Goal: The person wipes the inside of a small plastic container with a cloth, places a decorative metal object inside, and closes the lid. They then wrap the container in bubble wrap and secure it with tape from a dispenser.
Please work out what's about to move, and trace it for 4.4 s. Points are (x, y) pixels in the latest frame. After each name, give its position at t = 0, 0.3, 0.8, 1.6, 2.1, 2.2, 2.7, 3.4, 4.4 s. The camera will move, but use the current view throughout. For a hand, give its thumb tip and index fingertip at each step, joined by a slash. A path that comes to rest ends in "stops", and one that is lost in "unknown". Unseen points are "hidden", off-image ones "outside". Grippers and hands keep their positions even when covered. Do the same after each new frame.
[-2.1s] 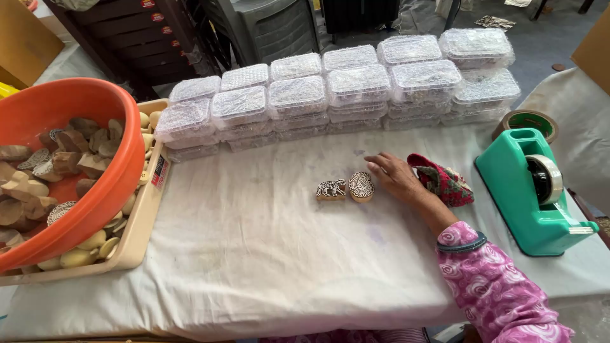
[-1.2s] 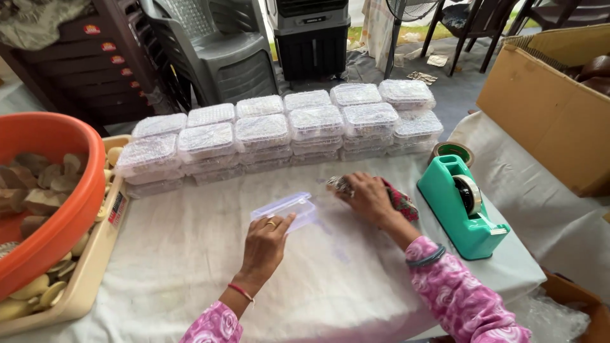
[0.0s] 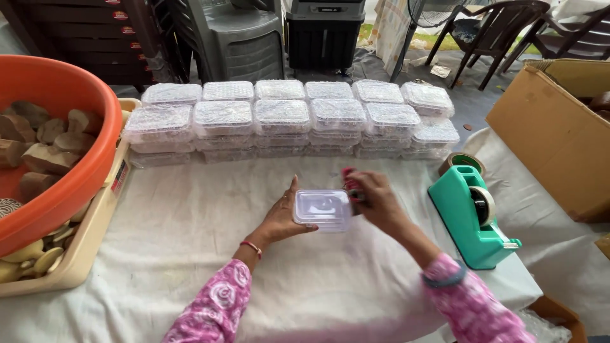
clear plastic hinged container: (321, 210) (338, 206) (314, 211) (316, 211) (324, 208) (321, 198) (313, 206) (299, 205) (304, 226)
red patterned cloth: (353, 189) (298, 193) (320, 191) (323, 193) (366, 229) (369, 221) (333, 230) (321, 252) (305, 179)
left hand: (317, 231)/(293, 175) (318, 233)/(288, 174) (317, 235)/(290, 173) (317, 235)/(302, 184) (318, 220)/(304, 190) (311, 206)/(306, 192) (297, 191)/(296, 195) (264, 180)/(280, 175) (275, 184)/(289, 182)
right hand: (356, 203)/(350, 178) (304, 209)/(295, 185) (330, 204)/(321, 189) (331, 205)/(324, 189) (370, 222)/(364, 209) (372, 215)/(369, 202) (347, 238)/(337, 220) (317, 239)/(317, 235) (312, 192)/(315, 174)

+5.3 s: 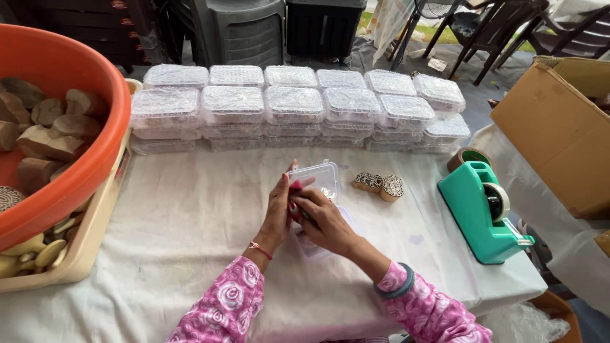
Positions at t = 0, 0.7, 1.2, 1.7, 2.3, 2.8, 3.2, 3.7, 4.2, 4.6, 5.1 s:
clear plastic hinged container: (318, 191) (316, 211) (314, 209) (315, 192) (316, 201) (314, 179) (322, 176) (320, 185) (319, 185) (317, 183) (308, 183)
red patterned cloth: (297, 199) (331, 187) (313, 190) (293, 210) (331, 193) (303, 202) (315, 198) (316, 222) (319, 205) (301, 228) (323, 200)
left hand: (285, 176)/(300, 165) (285, 177)/(305, 174) (284, 177)/(304, 174) (277, 176)/(292, 168) (302, 188)/(293, 171) (288, 179)/(299, 184) (300, 182)/(306, 175) (293, 179)/(302, 180) (301, 183)/(302, 180) (291, 185)/(298, 183) (280, 179)/(296, 180)
right hand: (303, 220)/(293, 199) (333, 194)/(332, 174) (320, 201)/(313, 180) (297, 224)/(293, 209) (336, 195)/(337, 180) (318, 214)/(313, 199) (316, 205)/(311, 185) (326, 219)/(317, 214) (318, 214)/(322, 201) (302, 227)/(304, 221) (330, 201)/(329, 183)

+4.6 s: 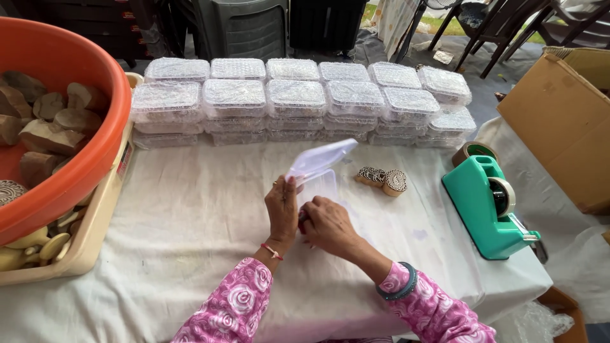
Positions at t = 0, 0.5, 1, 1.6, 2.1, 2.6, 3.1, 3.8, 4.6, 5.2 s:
clear plastic hinged container: (319, 176) (311, 177) (321, 177) (321, 184) (312, 173) (322, 181) (273, 162) (273, 161) (302, 173) (316, 186)
red patterned cloth: (304, 221) (326, 193) (300, 209) (366, 217) (310, 199) (316, 211) (309, 225) (318, 187) (339, 205) (340, 205)
left hand: (294, 178)/(301, 176) (283, 172)/(298, 174) (290, 172)/(304, 177) (301, 178)/(303, 178) (285, 173)/(296, 177) (297, 180)/(300, 175) (245, 168)/(258, 165) (244, 173)/(261, 172) (270, 166)/(285, 172) (291, 172)/(297, 158)
right hand: (305, 220)/(307, 215) (333, 194)/(332, 177) (306, 225)/(294, 214) (324, 215)/(327, 209) (311, 207)/(309, 189) (318, 215)/(326, 208) (317, 217)/(305, 204) (321, 199)/(320, 182) (347, 178)/(337, 169) (344, 177)/(329, 179)

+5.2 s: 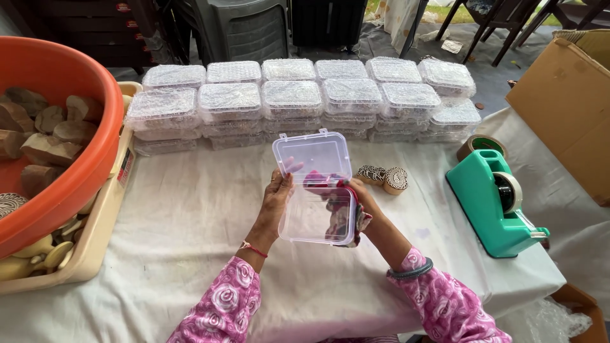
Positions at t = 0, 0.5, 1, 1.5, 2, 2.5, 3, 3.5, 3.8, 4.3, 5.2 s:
clear plastic hinged container: (315, 188) (288, 167) (294, 177) (286, 170) (306, 171) (311, 171) (325, 214) (331, 221) (313, 217) (305, 222) (313, 203)
red patterned cloth: (341, 206) (337, 199) (339, 189) (295, 199) (309, 201) (313, 204) (374, 171) (376, 170) (319, 194) (309, 197) (428, 216)
left hand: (290, 174)/(296, 160) (263, 169)/(275, 173) (288, 181)/(291, 179) (283, 187)/(286, 183) (294, 189)/(307, 183) (307, 199)/(316, 191) (309, 199)/(309, 191) (305, 211)/(324, 199) (307, 221)/(303, 177) (300, 212)/(293, 190) (290, 187)/(290, 178)
right hand: (344, 177)/(330, 180) (344, 185)/(339, 171) (347, 179)/(349, 162) (305, 220)/(295, 205) (316, 215)/(308, 201) (321, 213)/(314, 198) (385, 154)/(384, 147) (392, 154)/(393, 145) (325, 194)/(320, 185) (303, 214)/(298, 198) (416, 209)/(421, 197)

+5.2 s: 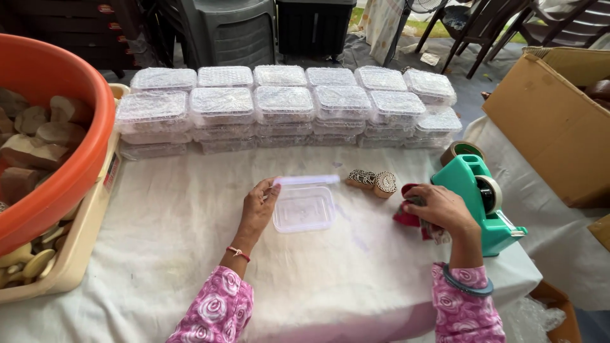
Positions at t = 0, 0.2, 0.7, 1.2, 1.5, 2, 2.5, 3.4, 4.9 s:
clear plastic hinged container: (304, 203) (302, 199) (306, 197) (309, 189) (308, 188) (311, 198) stops
elephant-shaped carved printing block: (360, 179) (360, 179) (364, 179) (299, 210) stops
rounded paisley carved printing block: (385, 184) (385, 184) (385, 184) (385, 184) (385, 184) (385, 184) (384, 185) (326, 206) (318, 211)
left hand: (282, 188)/(281, 179) (277, 177)/(284, 178) (280, 174)/(286, 176) (283, 177)/(289, 175) stops
right hand: (403, 208)/(406, 197) (396, 195)/(399, 179) (361, 186)/(364, 163) (302, 219)/(302, 203) (300, 217)/(297, 205) (369, 181)/(370, 168) (384, 197)/(386, 167) (328, 222)/(325, 195) (308, 220)/(299, 202)

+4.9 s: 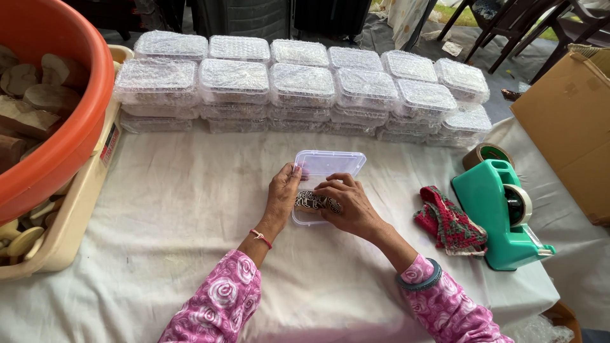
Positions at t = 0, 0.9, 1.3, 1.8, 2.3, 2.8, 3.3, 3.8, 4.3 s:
clear plastic hinged container: (325, 185) (325, 187) (325, 187) (327, 199) (326, 199) (328, 198) (328, 198) (326, 198) (327, 185)
rounded paisley carved printing block: (333, 205) (339, 204) (340, 205) (342, 200) (342, 200) (343, 199) (342, 198) (342, 198) (344, 187)
left hand: (299, 167)/(307, 172) (299, 167)/(307, 171) (299, 168)/(308, 169) (302, 176)/(311, 183) (314, 214)/(315, 179) (314, 230)/(315, 182) (313, 227)/(315, 183) (313, 231)/(311, 172) (311, 211)/(302, 152)
right hand: (321, 213)/(314, 193) (342, 205)/(338, 187) (345, 210)/(341, 189) (360, 183)/(358, 172) (348, 203)/(348, 179) (349, 202)/(348, 177) (349, 222)/(345, 173) (350, 222)/(348, 171) (349, 215)/(353, 157)

